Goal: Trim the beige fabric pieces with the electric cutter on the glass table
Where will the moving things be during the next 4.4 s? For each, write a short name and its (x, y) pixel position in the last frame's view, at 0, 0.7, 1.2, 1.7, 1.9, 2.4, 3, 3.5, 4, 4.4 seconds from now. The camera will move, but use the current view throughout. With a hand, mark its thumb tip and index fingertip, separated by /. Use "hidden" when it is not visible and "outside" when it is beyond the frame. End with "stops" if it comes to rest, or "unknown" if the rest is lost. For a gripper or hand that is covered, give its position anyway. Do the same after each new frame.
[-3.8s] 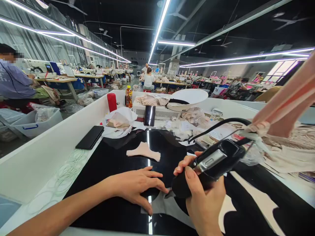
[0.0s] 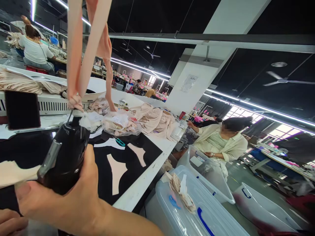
black electric cutter: hidden hidden (86, 156) (82, 160) (82, 162) (76, 168) (67, 176) (57, 187) (82, 172) (107, 152)
sheer beige fabric piece: hidden hidden (36, 227) (30, 230) (28, 232) (24, 235) outside outside (45, 218) (51, 227)

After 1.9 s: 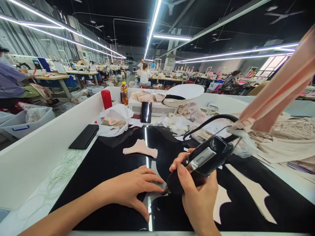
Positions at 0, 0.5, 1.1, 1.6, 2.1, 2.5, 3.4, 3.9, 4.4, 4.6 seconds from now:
black electric cutter: (201, 163) (199, 166) (194, 169) (191, 175) (208, 174) (230, 165) (215, 174) (214, 174) (209, 178) (208, 178)
sheer beige fabric piece: (155, 187) (153, 187) (152, 189) (151, 190) (161, 185) (164, 195) (161, 198) (161, 196) (160, 199) (160, 200)
left hand: (151, 228)/(169, 194) (150, 230)/(165, 197) (151, 232)/(167, 197) (149, 232)/(167, 198) (153, 185)/(160, 182) (157, 200)/(159, 201) (159, 212)/(169, 203) (161, 228)/(171, 206) (158, 228)/(168, 208) (158, 232)/(168, 206)
right hand: (177, 162)/(189, 155) (175, 164)/(186, 156) (169, 170)/(180, 160) (166, 178)/(175, 164) (183, 173)/(191, 162) (201, 163)/(213, 157) (187, 170)/(197, 161) (186, 172)/(197, 162) (180, 178)/(190, 166) (179, 178)/(188, 166)

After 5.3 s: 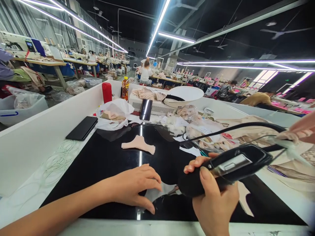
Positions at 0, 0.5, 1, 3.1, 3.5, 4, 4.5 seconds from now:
black electric cutter: (225, 169) (220, 168) (228, 169) (230, 151) stops
sheer beige fabric piece: (158, 192) (158, 193) (159, 192) (156, 183) (147, 159) (139, 143) (139, 144)
left hand: (158, 218)/(164, 197) (159, 222)/(168, 199) (158, 221)/(168, 198) (154, 179)/(154, 179) (145, 158)/(144, 149) (135, 139)/(138, 134) (134, 142)/(139, 135)
right hand: (198, 164)/(209, 158) (195, 164)/(206, 159) (204, 162)/(216, 159) unknown

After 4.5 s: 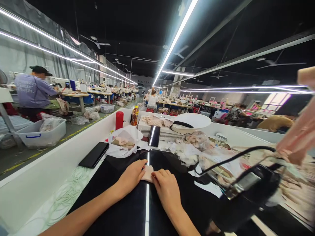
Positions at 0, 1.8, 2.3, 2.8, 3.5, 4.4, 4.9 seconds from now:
right hand: (155, 175)/(152, 179) outside outside outside outside outside outside

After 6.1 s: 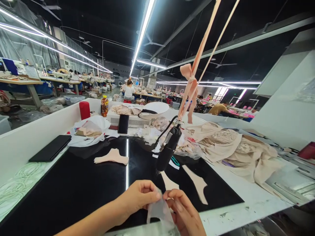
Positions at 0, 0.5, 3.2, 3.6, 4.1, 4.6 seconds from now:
sheer beige fabric piece: (160, 213) (151, 213) (129, 199) (135, 195) stops
left hand: (165, 196)/(156, 198) (159, 203)/(151, 201) (127, 193)/(130, 194) (124, 194)/(132, 197) unknown
right hand: (175, 199)/(169, 198) (160, 207)/(157, 216) (141, 201)/(138, 204) (167, 194)/(163, 190) (188, 176)/(190, 172) (188, 177)/(191, 172)

